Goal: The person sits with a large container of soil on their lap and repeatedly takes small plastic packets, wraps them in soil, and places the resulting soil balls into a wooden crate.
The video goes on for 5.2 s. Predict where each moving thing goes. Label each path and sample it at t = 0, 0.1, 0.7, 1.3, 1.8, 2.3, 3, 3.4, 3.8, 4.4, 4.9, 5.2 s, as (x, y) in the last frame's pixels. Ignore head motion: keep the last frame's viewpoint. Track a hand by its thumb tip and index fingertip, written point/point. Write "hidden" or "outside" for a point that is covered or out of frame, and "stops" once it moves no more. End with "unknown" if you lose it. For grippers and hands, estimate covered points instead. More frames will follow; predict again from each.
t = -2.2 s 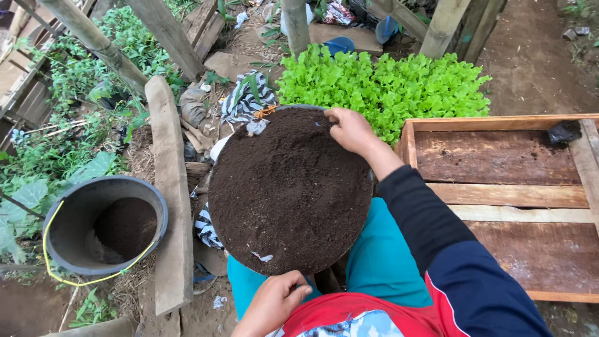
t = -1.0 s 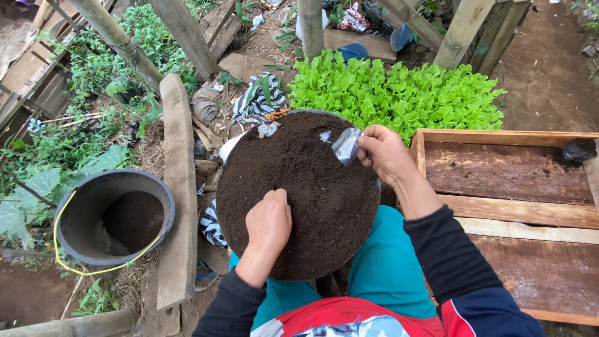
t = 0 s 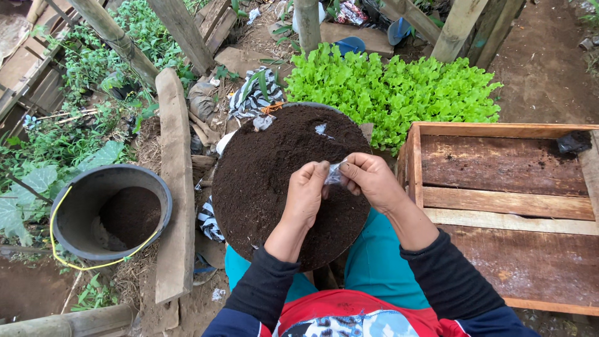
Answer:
small clear plastic bag: (335, 174) (333, 169) (321, 168) (321, 181) (336, 254) (336, 254) (336, 254) hidden hidden hidden hidden hidden
small clear plastic bag: hidden hidden hidden hidden hidden hidden (338, 151) (324, 166) (322, 166) (310, 173) (300, 179) (284, 177)
left hand: (326, 161)/(328, 177) (327, 164)/(328, 176) (328, 168)/(330, 177) (316, 174)/(319, 167) (275, 173)/(280, 168) (286, 190)/(290, 192) (305, 165)/(314, 168) (320, 169)/(319, 170) (325, 175)/(325, 175) (307, 165)/(318, 174) (294, 169)/(297, 163) (267, 165)/(272, 153)
right hand: (340, 163)/(342, 172) (341, 157)/(341, 167) (331, 175)/(330, 168) (331, 179)/(327, 178) (331, 176)/(328, 171) (338, 136)/(331, 132) (347, 143)/(347, 142) (342, 154)/(337, 159) (334, 160)/(336, 165) (316, 189)/(313, 170) (307, 197)/(302, 181) (312, 175)/(304, 163)

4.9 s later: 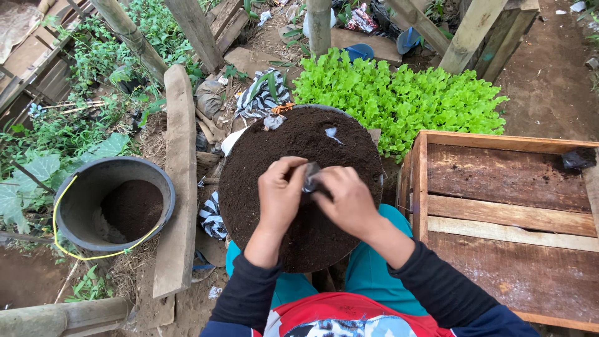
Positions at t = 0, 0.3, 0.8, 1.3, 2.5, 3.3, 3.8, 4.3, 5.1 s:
small clear plastic bag: (310, 178) (295, 175) (312, 176) (319, 164) (310, 171) (322, 172) (319, 168) (437, 149) (428, 146)
left hand: (305, 167)/(309, 161) (278, 163)/(284, 151) (306, 161)/(312, 156) (319, 165)/(330, 163) (291, 144)/(306, 158) (289, 161)/(313, 163) (289, 156)/(315, 157) (326, 180)/(326, 180) (321, 175)/(320, 177)
right hand: (315, 196)/(312, 180) (320, 175)/(313, 163) (329, 118)/(332, 111) (333, 126)/(332, 114) (318, 197)/(333, 162) (326, 133)/(335, 116) (324, 172)/(331, 158) (433, 151)/(442, 147) (432, 149)/(430, 142)

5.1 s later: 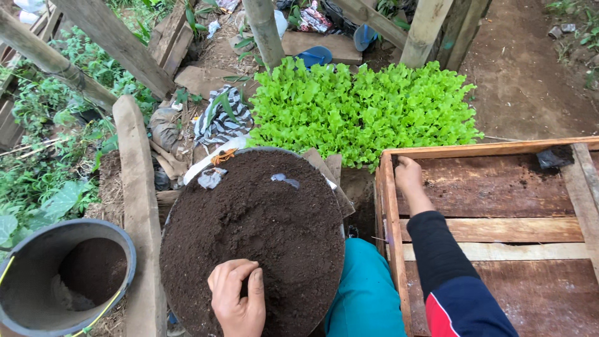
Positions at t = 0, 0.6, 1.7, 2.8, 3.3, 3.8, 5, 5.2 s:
small clear plastic bag: hidden hidden (278, 249) (273, 259) (266, 270) (216, 271) (250, 248) (254, 245)
left hand: (256, 269)/(258, 268) (241, 307)/(244, 306) (252, 245)/(252, 248) (268, 257)/(269, 262) (260, 255)/(265, 263) (200, 269)/(193, 259) (254, 254)/(267, 249) (260, 253)/(271, 241)
right hand: (401, 167)/(399, 158) (287, 189)/(287, 190) (305, 229)/(302, 218) (282, 237)/(283, 228) (276, 268)/(265, 262) (245, 291)/(228, 279) (250, 228)/(247, 208) (257, 251)/(246, 238)

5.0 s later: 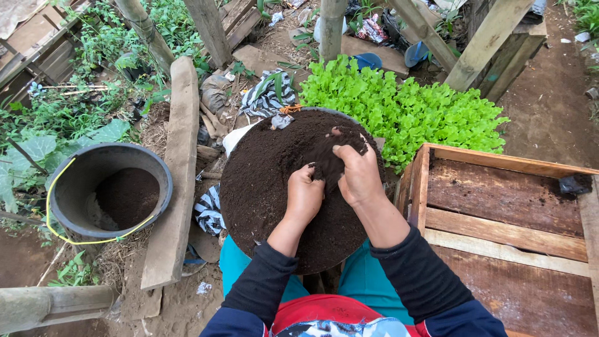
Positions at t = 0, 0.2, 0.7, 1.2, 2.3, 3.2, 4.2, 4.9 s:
small clear plastic bag: (315, 172) (318, 172) (313, 182) (305, 179) (382, 157) (432, 162) stops
small clear plastic bag: (367, 187) (367, 187) (367, 187) (367, 187) (367, 187) (367, 187) (336, 169) (328, 186)
left hand: (317, 178)/(330, 176) (321, 180)/(333, 172) (297, 156)/(318, 166) (287, 146)/(305, 164) (320, 154)/(333, 164) (324, 171)/(325, 176) (330, 183)/(325, 172) (325, 180)/(326, 179)
right hand: (332, 145)/(334, 129) (337, 160)/(331, 148) (323, 187)/(317, 170) (313, 169)/(311, 152) (384, 163)/(392, 153) (438, 163)/(440, 156) (348, 158)/(352, 159) (339, 186)/(334, 180)

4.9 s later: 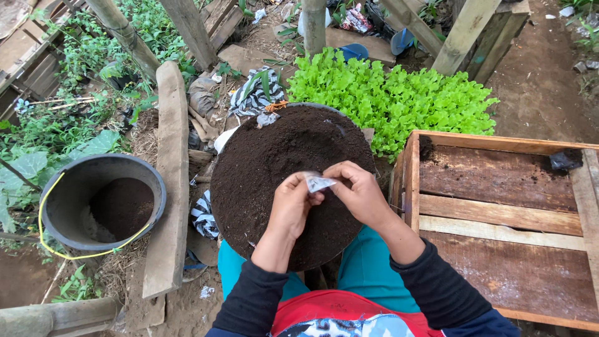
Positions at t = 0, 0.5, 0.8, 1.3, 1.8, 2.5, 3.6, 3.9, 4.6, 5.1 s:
small clear plastic bag: (319, 183) (294, 174) (294, 175) (318, 171) (323, 166) (305, 171) (371, 145) (446, 147) (438, 147) (431, 146)
left hand: (316, 177)/(317, 176) (282, 167)/(282, 153) (286, 163)/(294, 151) (316, 172)/(327, 169) (318, 169)/(334, 159) (289, 140)/(299, 152) (305, 149)/(325, 156) (332, 165)/(335, 173) (337, 169)/(338, 174) (319, 188)/(323, 197)
right hand: (329, 182)/(323, 176) (318, 179)/(312, 168) (304, 164)/(308, 146) (333, 132)/(335, 116) (342, 177)/(330, 175) (295, 178)/(304, 153) (365, 153)/(374, 137) (443, 148)/(450, 147) (415, 122)/(411, 119) (344, 132)/(352, 133)

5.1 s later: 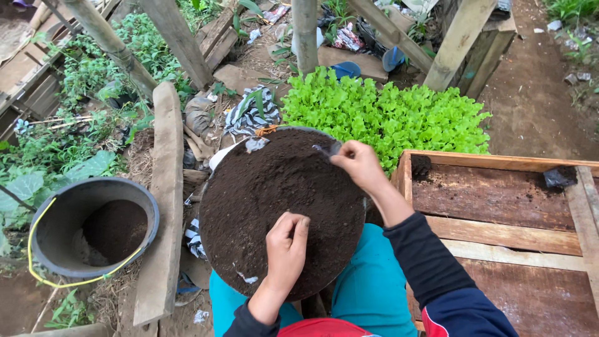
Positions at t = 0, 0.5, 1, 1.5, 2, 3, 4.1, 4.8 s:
small clear plastic bag: (329, 150) (326, 191) (322, 206) (294, 195) (301, 202) (322, 196) (308, 198) (368, 173)
left hand: (304, 220)/(308, 228) (326, 200)/(327, 201) (320, 205)/(320, 204) (283, 192)/(283, 180) (294, 190)/(299, 185) (316, 195)/(333, 192) (281, 184)/(308, 184) (298, 173)/(318, 180)
right hand: (331, 158)/(339, 159) (339, 189)/(338, 187) (331, 208)/(326, 200) (301, 192)/(311, 181) (316, 144)/(319, 142) (336, 217)/(330, 210) (307, 154)/(318, 140) (371, 181)/(379, 167)

